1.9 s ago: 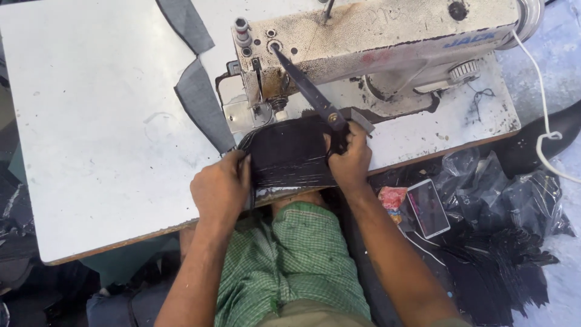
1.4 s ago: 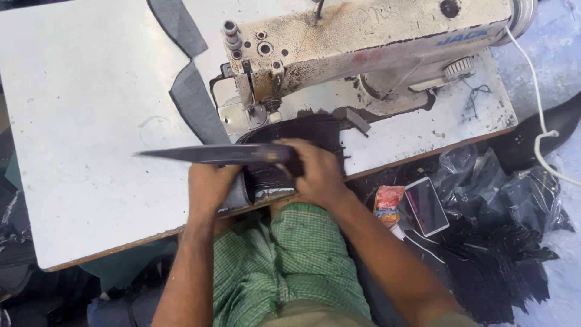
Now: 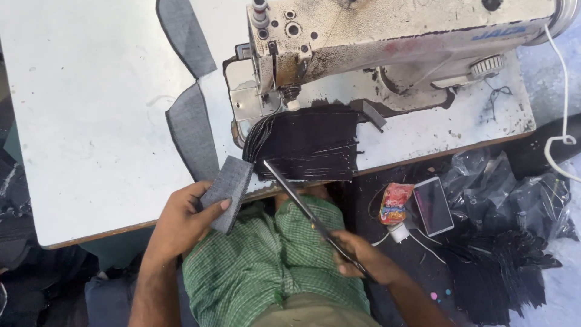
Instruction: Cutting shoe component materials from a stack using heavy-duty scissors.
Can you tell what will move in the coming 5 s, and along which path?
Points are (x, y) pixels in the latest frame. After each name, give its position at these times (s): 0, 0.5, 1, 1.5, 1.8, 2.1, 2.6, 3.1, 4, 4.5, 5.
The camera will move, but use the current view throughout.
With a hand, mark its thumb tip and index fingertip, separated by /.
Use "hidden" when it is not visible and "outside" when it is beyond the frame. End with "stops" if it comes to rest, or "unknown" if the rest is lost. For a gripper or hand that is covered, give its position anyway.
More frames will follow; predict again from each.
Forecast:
large black scissors: (316, 223) (300, 215) (240, 184) (345, 151) (322, 99) (296, 107) (265, 153) (255, 127) (255, 125) (255, 123) (259, 129)
chain of linked grey and black fabric pieces: (192, 127) (190, 125) (204, 125) (192, 94) (225, 73) (210, 59) (206, 58) (202, 55) (180, 92) (181, 110) (189, 117)
left hand: (227, 205)/(227, 195) (223, 209)/(223, 203) (237, 236)/(248, 216) (226, 240)/(222, 231) (263, 170)/(252, 174) (259, 154)/(246, 153) (253, 156)/(247, 160) (249, 154)/(238, 171) (222, 198)/(210, 201) (219, 197)/(213, 195) (220, 191)/(221, 191)
right hand: (337, 270)/(321, 241) (323, 264)/(313, 239) (275, 245)/(277, 206) (331, 219)/(348, 175) (338, 137)/(360, 119) (341, 143)/(340, 112) (322, 163)/(324, 143) (311, 157)/(307, 129) (310, 159)/(309, 132) (298, 156)/(306, 131) (298, 164)/(312, 135)

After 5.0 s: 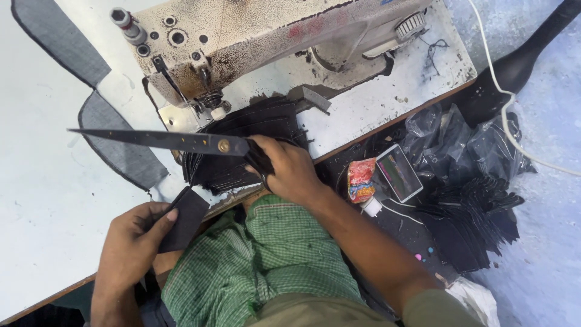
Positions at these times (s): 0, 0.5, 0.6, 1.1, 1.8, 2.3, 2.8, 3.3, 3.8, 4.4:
large black scissors: (195, 143) (286, 223) (286, 228) (260, 219) (297, 138) (289, 78) (165, 151) (168, 135) (285, 230) (232, 210)
chain of linked grey and black fabric pieces: (120, 145) (119, 142) (117, 144) (113, 136) (85, 113) (95, 83) (100, 84) (105, 140) (108, 135) (114, 166)
left hand: (173, 215)/(177, 213) (175, 217)/(177, 212) (174, 218)/(178, 212) (179, 232)/(181, 229) (180, 268)/(173, 261) (201, 164)/(192, 168) (195, 157)/(189, 177) (175, 219)/(172, 213) (175, 220)/(174, 217) (203, 267)/(199, 261)
right hand: (248, 170)/(254, 136) (319, 274)/(303, 242) (323, 277)/(305, 245) (294, 267)/(284, 235) (281, 198)/(295, 163) (286, 115)/(313, 96) (221, 154)/(217, 125) (217, 161)/(215, 126) (315, 276)/(302, 242) (262, 261)/(256, 219)

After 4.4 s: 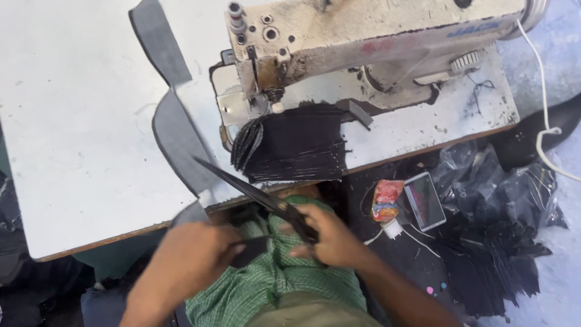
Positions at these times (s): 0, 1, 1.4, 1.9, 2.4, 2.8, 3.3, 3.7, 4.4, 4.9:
large black scissors: (268, 201) (328, 90) (251, 137) (219, 121) (290, 182) (300, 220) (282, 209) (341, 159) (300, 130) (228, 119)
chain of linked grey and black fabric pieces: (180, 141) (181, 110) (177, 88) (178, 105) (183, 116) (180, 116) (178, 130) (191, 141) (196, 82) (203, 104)
left hand: (240, 246)/(236, 241) (249, 166)/(243, 168) (242, 158)/(231, 170) (221, 198)/(212, 194) (220, 193)/(220, 187) (220, 198)/(221, 191) (227, 234)/(230, 225) (232, 226)/(232, 219) (249, 156)/(237, 172) (231, 195)/(222, 195)
right hand: (290, 253)/(289, 213) (328, 123)/(352, 107) (284, 153)/(293, 126) (262, 149)/(267, 118) (304, 236)/(299, 195) (330, 268)/(314, 238) (304, 257)/(302, 225) (313, 233)/(320, 192) (322, 141)/(334, 115) (266, 149)/(277, 119)

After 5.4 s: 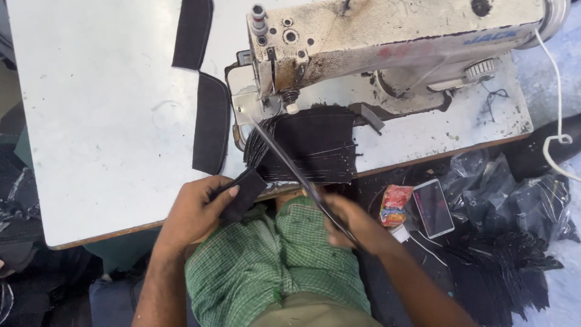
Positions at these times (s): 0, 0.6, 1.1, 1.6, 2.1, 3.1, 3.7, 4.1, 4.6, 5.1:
large black scissors: (304, 182) (303, 211) (321, 176) (367, 91) (247, 130) (317, 225) (300, 210) (287, 205) (302, 180) (414, 138)
chain of linked grey and black fabric pieces: (212, 123) (210, 122) (223, 135) (218, 105) (215, 98) (211, 108) (200, 117) (237, 139) (231, 124) (204, 107)
left hand: (234, 190)/(234, 188) (234, 197)/(234, 194) (259, 250)/(262, 229) (272, 157)/(262, 163) (264, 160)/(251, 169) (241, 197)/(239, 187) (236, 237)/(238, 231) (270, 252)/(267, 250) (243, 228)/(259, 204) (256, 232)/(251, 208)
right hand: (327, 245)/(317, 203) (328, 258)/(316, 228) (308, 233)/(317, 194) (348, 125)/(375, 111) (278, 155)/(285, 123) (340, 275)/(329, 240) (321, 258)/(321, 223) (295, 254)/(302, 215) (293, 248)/(297, 211) (376, 175)/(403, 149)

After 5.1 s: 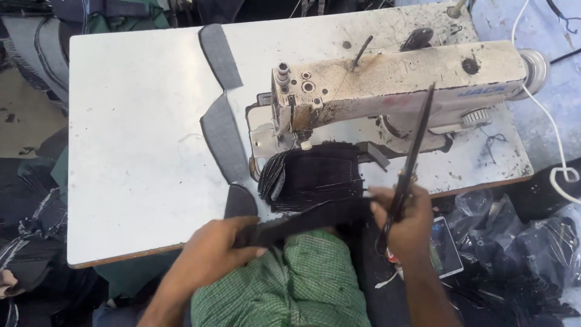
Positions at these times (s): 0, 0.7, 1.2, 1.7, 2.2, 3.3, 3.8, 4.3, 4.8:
large black scissors: (409, 173) (291, 175) (260, 151) (315, 257) (298, 242) (194, 278) (369, 135) (283, 180) (284, 179)
chain of linked grey and black fabric pieces: (223, 138) (231, 119) (213, 137) (218, 132) (217, 134) (243, 139) (242, 139) (235, 133) (228, 146)
left hand: (261, 254)/(258, 231) (273, 178)/(263, 190) (240, 220)/(237, 216) (237, 213)/(238, 206) (234, 250)/(239, 240) (229, 220)/(239, 192) (286, 207)/(280, 209) (274, 189)/(266, 197) (256, 224)/(255, 220)
right hand: (374, 206)/(399, 183) (323, 186)/(321, 166) (285, 183)/(292, 157) (339, 312)/(327, 280) (308, 288)/(309, 258) (257, 313)/(253, 277) (364, 181)/(387, 160) (306, 191)/(317, 173) (301, 224)/(310, 189)

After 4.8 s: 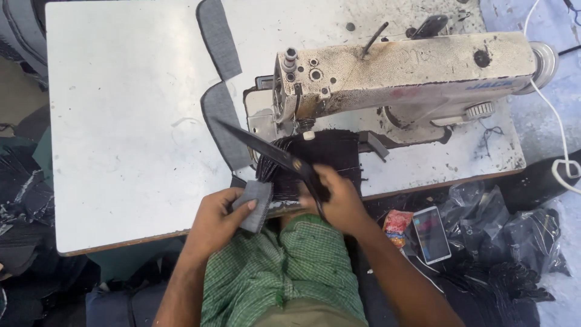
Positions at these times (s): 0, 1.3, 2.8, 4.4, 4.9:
large black scissors: (283, 158) (260, 224) (188, 197) hidden hidden
stack of black fabric pieces: (310, 166) (310, 166) (296, 197) (430, 279) (446, 302)
chain of linked grey and black fabric pieces: (224, 123) (217, 152) (196, 123) hidden hidden
left hand: (254, 205)/(253, 201) (259, 248)/(253, 218) (193, 182)/(210, 195) unknown
right hand: (301, 205)/(310, 169) (284, 282)/(280, 241) (298, 216)/(296, 175) (414, 262)/(454, 283) (409, 270)/(452, 289)

